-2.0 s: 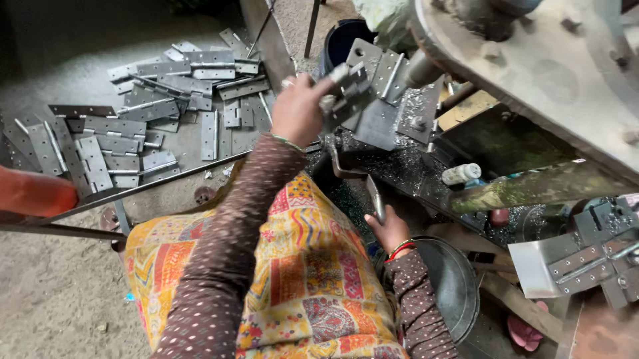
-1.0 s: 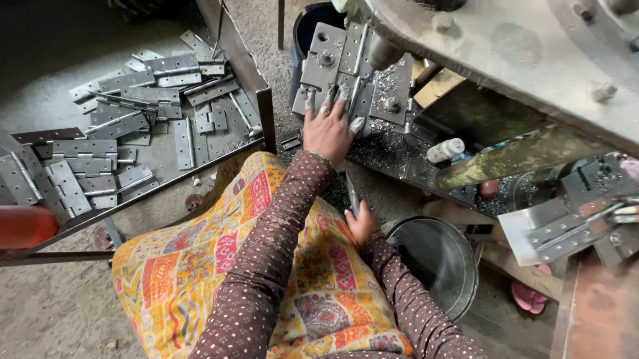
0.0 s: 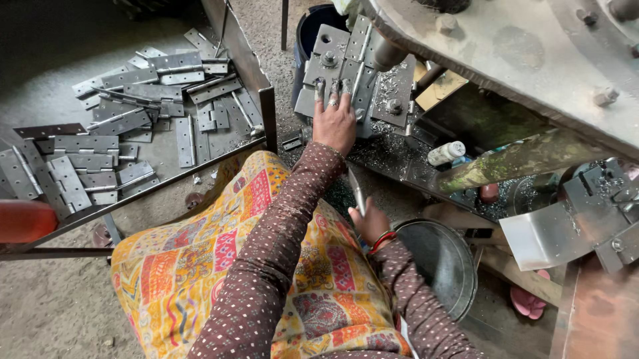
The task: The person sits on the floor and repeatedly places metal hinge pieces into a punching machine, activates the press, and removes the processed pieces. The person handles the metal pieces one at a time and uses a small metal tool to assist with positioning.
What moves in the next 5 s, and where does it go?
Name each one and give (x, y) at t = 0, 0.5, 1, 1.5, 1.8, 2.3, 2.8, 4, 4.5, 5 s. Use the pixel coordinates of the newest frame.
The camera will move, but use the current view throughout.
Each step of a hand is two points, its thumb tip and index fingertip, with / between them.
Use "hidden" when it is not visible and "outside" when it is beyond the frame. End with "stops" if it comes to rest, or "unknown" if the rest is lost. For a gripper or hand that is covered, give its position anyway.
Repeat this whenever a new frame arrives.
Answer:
steel hinge: (357, 85) (357, 87) (356, 88) (364, 72) (366, 63) (362, 65) (366, 148) (356, 109) (358, 100) (354, 101)
left hand: (347, 114)/(348, 102) (345, 125)/(345, 116) (345, 127)/(344, 119) (351, 114)/(352, 105) (351, 96)/(354, 96) (353, 98)/(350, 97) (351, 155)/(354, 148) (358, 134)/(345, 119) (351, 126)/(346, 116) (347, 123)/(343, 115)
right hand: (353, 211)/(366, 208) (356, 205)/(371, 203) (351, 208)/(359, 209) (348, 211)/(355, 212) (361, 206)/(369, 212) (361, 205)/(361, 212) (368, 195)/(368, 195) (363, 198)/(368, 198) (347, 208)/(360, 209) (343, 208)/(355, 206)

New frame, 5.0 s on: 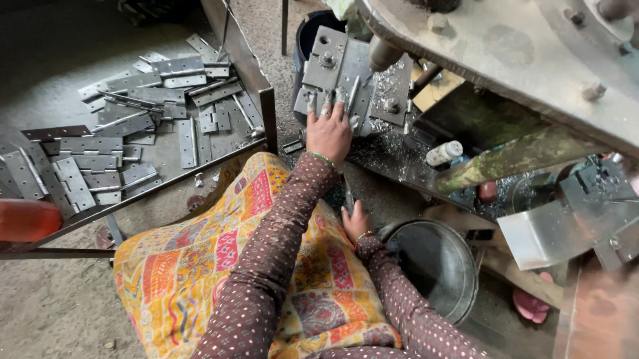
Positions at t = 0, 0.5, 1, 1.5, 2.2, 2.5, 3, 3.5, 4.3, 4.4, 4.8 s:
bent metal press lever: (346, 189) (352, 185) (356, 183) (350, 184) (355, 182) (351, 191) (356, 181) (351, 177) (356, 166) (356, 166) (351, 168)
steel hinge: (352, 99) (352, 83) (358, 80) (354, 75) (360, 72) (361, 66) (359, 62) (353, 57) stops
steel hinge: (123, 122) (123, 122) (123, 122) (123, 122) (123, 122) (123, 122) (123, 122) (123, 122) (133, 89) (131, 89) (179, 79)
left hand: (346, 121)/(342, 113) (346, 114)/(345, 102) (349, 116)/(347, 104) (346, 112)/(346, 101) (344, 112)/(346, 107) (348, 102)/(349, 92) (348, 94)/(349, 89) (309, 132)/(314, 111) (134, 95)/(138, 96) (131, 101)/(136, 101) (139, 80)/(146, 68)
right hand: (344, 206)/(355, 205) (349, 207)/(363, 201) (356, 205)/(369, 210) (352, 202)/(365, 199) (355, 203)/(363, 206) (349, 208)/(358, 215) (353, 202)/(366, 204) (353, 196)/(356, 201) (362, 187)/(362, 195) (362, 187)/(362, 195) (355, 191)/(360, 200)

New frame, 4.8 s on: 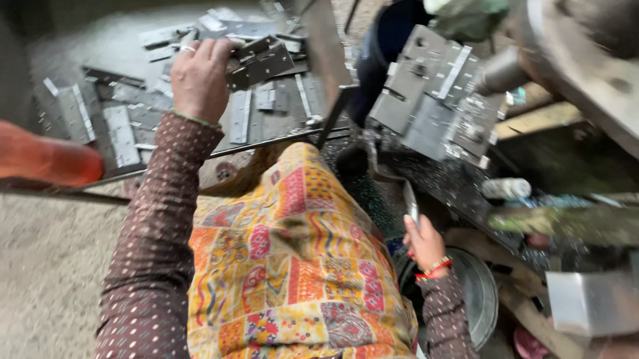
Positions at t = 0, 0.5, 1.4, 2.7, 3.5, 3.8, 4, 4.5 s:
bent metal press lever: (408, 191) (403, 203) (395, 201) (390, 208) (385, 206) (397, 202) (406, 208) (404, 212)
steel hinge: (260, 62) (408, 128) (436, 127) (446, 102) (455, 88) (453, 96) (441, 149) (449, 153)
left hand: (218, 55)/(229, 43) (383, 134)/(390, 101) (418, 158)/(413, 134) (423, 131)/(424, 118) (423, 113)/(424, 107) (421, 129)/(419, 126) (410, 179)/(414, 163) (438, 156)/(443, 152)
right hand: (408, 218)/(408, 227) (402, 223)/(408, 233) (386, 225)/(400, 227) (382, 230)/(395, 230) (375, 223)/(387, 223) (405, 226)/(409, 224) (425, 223)/(419, 218) (421, 227)/(414, 223)

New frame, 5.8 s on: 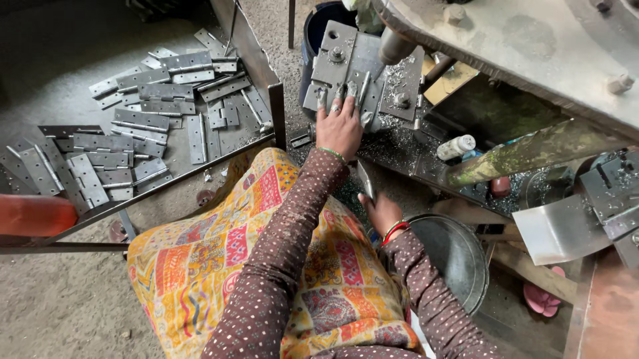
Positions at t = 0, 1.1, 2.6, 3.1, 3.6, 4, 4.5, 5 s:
bent metal press lever: (364, 179) (357, 189) (367, 177) (356, 164) (363, 166) (361, 172) (361, 180) (357, 186)
steel hinge: (362, 95) (363, 85) (366, 55) (366, 55) (366, 55) (366, 55) (366, 55) (370, 45)
steel hinge: (167, 98) (167, 98) (167, 98) (164, 101) (161, 104) (262, 73) (354, 117) (362, 93)
left hand: (356, 122)/(352, 106) (354, 122)/(352, 107) (294, 132)/(289, 114) unknown

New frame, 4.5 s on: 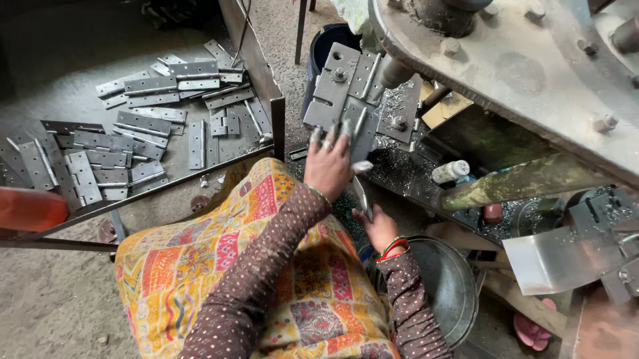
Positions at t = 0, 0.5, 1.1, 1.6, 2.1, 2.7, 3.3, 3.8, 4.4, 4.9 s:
steel hinge: (369, 77) (376, 61) (378, 53) hidden hidden hidden hidden hidden hidden hidden
steel hinge: (357, 128) (366, 106) (366, 94) (367, 89) (372, 87) (373, 82) (376, 83) (377, 75) (365, 113) (371, 128)
left hand: (360, 158)/(347, 129) (357, 135)/(355, 122) (357, 125)/(357, 111) (358, 123)/(358, 117) (358, 115)/(362, 110) (359, 112)/(362, 102) (363, 115)/(363, 106) (361, 101)/(364, 94) (357, 150)/(356, 141) (356, 135)/(354, 129)
right hand: (355, 211)/(370, 213) (351, 214)/(363, 217) (353, 216)/(365, 216) (357, 217)/(369, 222) (429, 240)/(438, 230) (354, 206)/(367, 209) (352, 212)/(367, 208) (357, 213)/(372, 213) (387, 200)/(387, 196) (386, 200)/(382, 198)

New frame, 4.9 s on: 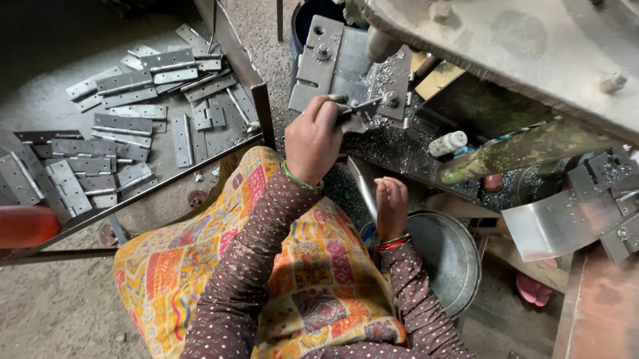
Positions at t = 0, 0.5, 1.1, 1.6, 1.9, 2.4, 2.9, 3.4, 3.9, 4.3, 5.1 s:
bent metal press lever: (359, 181) (360, 176) (356, 175) (352, 185) (355, 176) (361, 174) (357, 180) (350, 182) (348, 160) (362, 161) (354, 160)
steel hinge: (356, 112) (326, 98) (353, 93) (355, 89) (349, 76) (361, 71) (361, 65) (361, 43) (354, 45) stops
steel hinge: (127, 88) (127, 88) (127, 88) (127, 88) (127, 88) (127, 88) (127, 88) (127, 88) (127, 88) (127, 88) (202, 108)
left hand: (342, 121)/(339, 115) (327, 118)/(315, 89) (359, 120)/(346, 101) (348, 118)/(344, 104) (342, 106)/(339, 92) (352, 106)/(349, 99) (349, 109)/(349, 100) (348, 97)/(351, 91) (221, 114)/(222, 107) (166, 62)/(161, 38) (179, 104)/(170, 99)
right hand: (381, 184)/(377, 181) (378, 185)/(376, 184) (371, 186)/(376, 184) (345, 206)/(362, 198) (352, 201)/(371, 195) (357, 205)/(380, 197) (356, 204)/(372, 201) (348, 203)/(359, 201) (361, 182)/(367, 172) (371, 183)/(378, 176) (362, 183)/(372, 177)

